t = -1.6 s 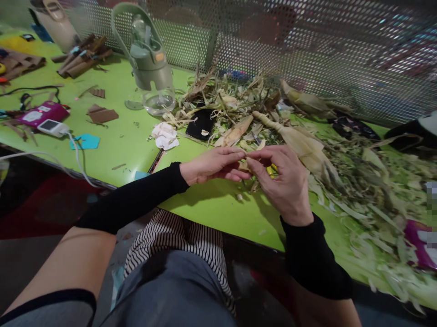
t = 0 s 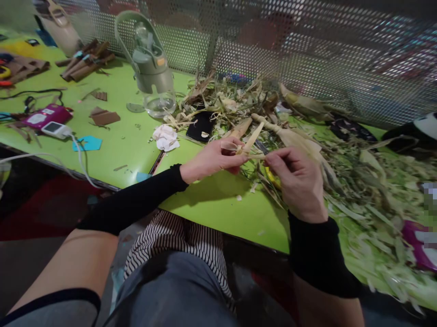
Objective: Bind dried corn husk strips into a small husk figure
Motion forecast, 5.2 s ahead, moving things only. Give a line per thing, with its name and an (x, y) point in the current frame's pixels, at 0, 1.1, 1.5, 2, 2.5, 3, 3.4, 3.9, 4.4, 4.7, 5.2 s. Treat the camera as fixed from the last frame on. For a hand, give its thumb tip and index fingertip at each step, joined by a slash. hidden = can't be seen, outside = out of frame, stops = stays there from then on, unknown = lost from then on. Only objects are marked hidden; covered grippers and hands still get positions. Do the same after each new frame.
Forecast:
small corn husk figure: (244, 153) (242, 167) (252, 162) (249, 173) (253, 165) (245, 148) (247, 143) (252, 153) (248, 149) (245, 155) (247, 156)
left hand: (260, 158)/(242, 151) (252, 176)/(241, 181) (263, 167)/(245, 180) (257, 187)/(239, 193) (259, 157)/(257, 171) (249, 146)/(257, 150) (253, 150)/(256, 144) (256, 154)/(252, 149) (245, 154)/(253, 147) (247, 161)/(247, 157) (248, 169)/(248, 164)
right hand: (262, 152)/(265, 163) (245, 160)/(244, 162) (254, 157)/(252, 153) (246, 164)/(241, 170) (257, 148)/(249, 157) (271, 147)/(270, 157) (242, 156)/(246, 170) (232, 174)/(247, 188) (249, 153)/(255, 173) (245, 156)/(250, 171) (249, 155)/(254, 169)

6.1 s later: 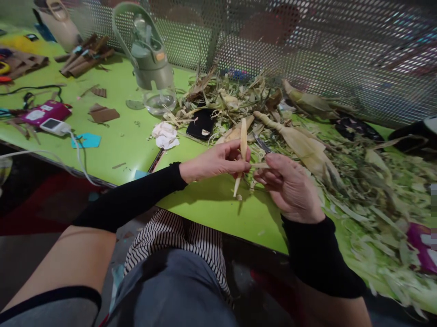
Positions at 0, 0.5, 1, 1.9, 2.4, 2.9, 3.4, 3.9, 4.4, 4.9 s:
small corn husk figure: (244, 161) (254, 152) (251, 151) (250, 148) (249, 149) (253, 162) (255, 161) (254, 166) (245, 157) (253, 155)
left hand: (257, 167)/(247, 160) (236, 159)/(259, 147) (258, 159)/(249, 156) (252, 153)/(253, 153) (262, 149)/(251, 157) (251, 162)/(257, 151) (266, 166)/(251, 168) (266, 173)/(254, 181) (243, 155)/(249, 156) (257, 160)/(254, 154)
right hand: (261, 151)/(274, 171) (246, 158)/(254, 178) (248, 154)/(248, 175) (260, 148)/(253, 153) (242, 166)/(259, 187) (269, 145)/(260, 160) (257, 150)/(256, 157) (255, 150)/(261, 167) (262, 144)/(254, 163) (260, 147)/(257, 169)

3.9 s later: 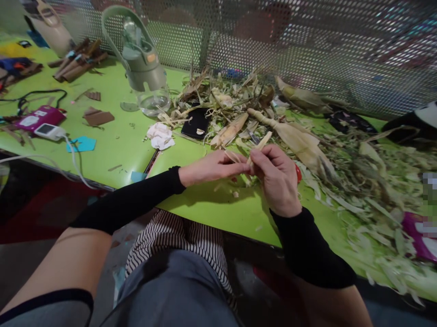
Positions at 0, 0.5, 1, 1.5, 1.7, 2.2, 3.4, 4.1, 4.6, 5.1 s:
small corn husk figure: (249, 163) (240, 154) (247, 152) (247, 155) (248, 152) (247, 154) (249, 149) (248, 152) (250, 146) (245, 144)
left hand: (260, 169)/(250, 177) (238, 152)/(244, 153) (251, 156)/(249, 151) (258, 157)/(248, 155) (253, 152)/(247, 151) (254, 157)/(252, 154) (248, 152)/(246, 148) (247, 156)/(248, 156) (246, 150)/(246, 143) (245, 145)/(241, 141)
right hand: (248, 147)/(256, 163) (255, 140)/(249, 160) (252, 144)/(252, 165) (246, 147)/(248, 167) (253, 146)/(251, 162) (258, 147)/(264, 166) (280, 138)/(260, 157) (245, 147)/(247, 167) (248, 149)/(251, 153) (248, 153)/(247, 151)

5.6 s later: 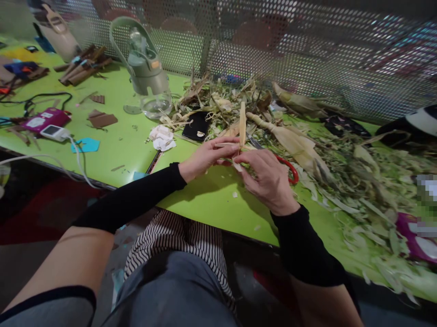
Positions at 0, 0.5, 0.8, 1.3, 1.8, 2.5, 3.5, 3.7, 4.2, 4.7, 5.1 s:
small corn husk figure: (242, 149) (244, 155) (243, 152) (238, 151) (236, 147) (244, 152) (236, 155) (236, 152) (239, 159) (239, 157) (240, 162)
left hand: (241, 147)/(240, 142) (246, 156)/(242, 152) (247, 152)/(241, 150) (244, 151)/(239, 151) (236, 151)/(236, 144) (254, 161)/(241, 156) (242, 162)/(242, 160) (249, 155)/(242, 162) (248, 164)/(243, 174) (243, 163)/(244, 164) (244, 174)/(241, 170)
right hand: (235, 164)/(233, 166) (246, 155)/(248, 155) (244, 155)/(246, 152) (242, 156)/(243, 155) (233, 155)/(237, 158) (243, 151)/(246, 156) (239, 156)/(234, 155) (244, 155)/(238, 152) (242, 154)/(241, 156) (240, 162)/(244, 166) (240, 169)/(245, 172)

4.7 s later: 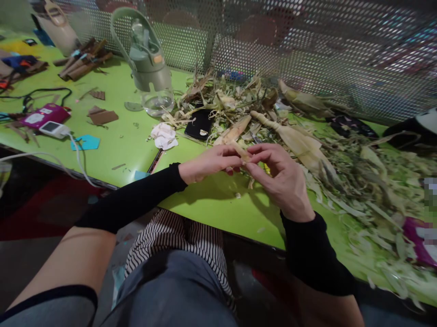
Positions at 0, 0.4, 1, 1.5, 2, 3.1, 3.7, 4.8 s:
small corn husk figure: (244, 157) (245, 163) (245, 168) (246, 162) (248, 159) (248, 153) (248, 155) (257, 153)
left hand: (248, 163)/(249, 165) (249, 176)/(246, 171) (246, 178)/(246, 172) (251, 169)/(248, 163) (251, 173)/(253, 158) (246, 155)/(240, 157) (243, 159)/(247, 158) (248, 156)/(241, 159)
right hand: (245, 162)/(249, 166) (245, 169)/(250, 173) (249, 174)/(251, 177) (246, 161)/(251, 155) (246, 161)/(250, 153) (241, 161)/(246, 146) (243, 160)/(246, 151) (276, 142)/(265, 151)

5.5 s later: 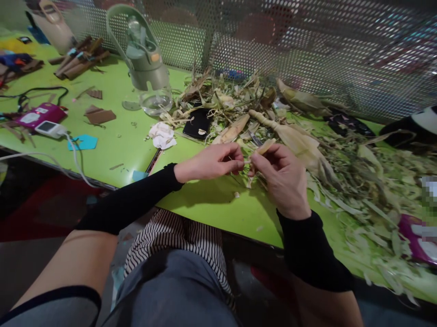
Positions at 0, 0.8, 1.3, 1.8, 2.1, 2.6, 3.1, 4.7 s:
small corn husk figure: (255, 155) (249, 150) (245, 152) (246, 160) (246, 163) (251, 169) (250, 187) (257, 160)
left hand: (245, 164)/(237, 165) (253, 156)/(251, 148) (257, 155)/(249, 153) (262, 168)/(253, 166) (265, 169)/(250, 171) (264, 177)/(249, 182) (264, 187)/(244, 195) (247, 168)/(244, 169)
right hand: (246, 152)/(253, 156) (253, 150)/(256, 147) (242, 164)/(249, 178) (250, 152)/(250, 158) (248, 156)/(261, 174) (255, 152)/(265, 171) (249, 152)/(248, 163) (257, 146)/(262, 168)

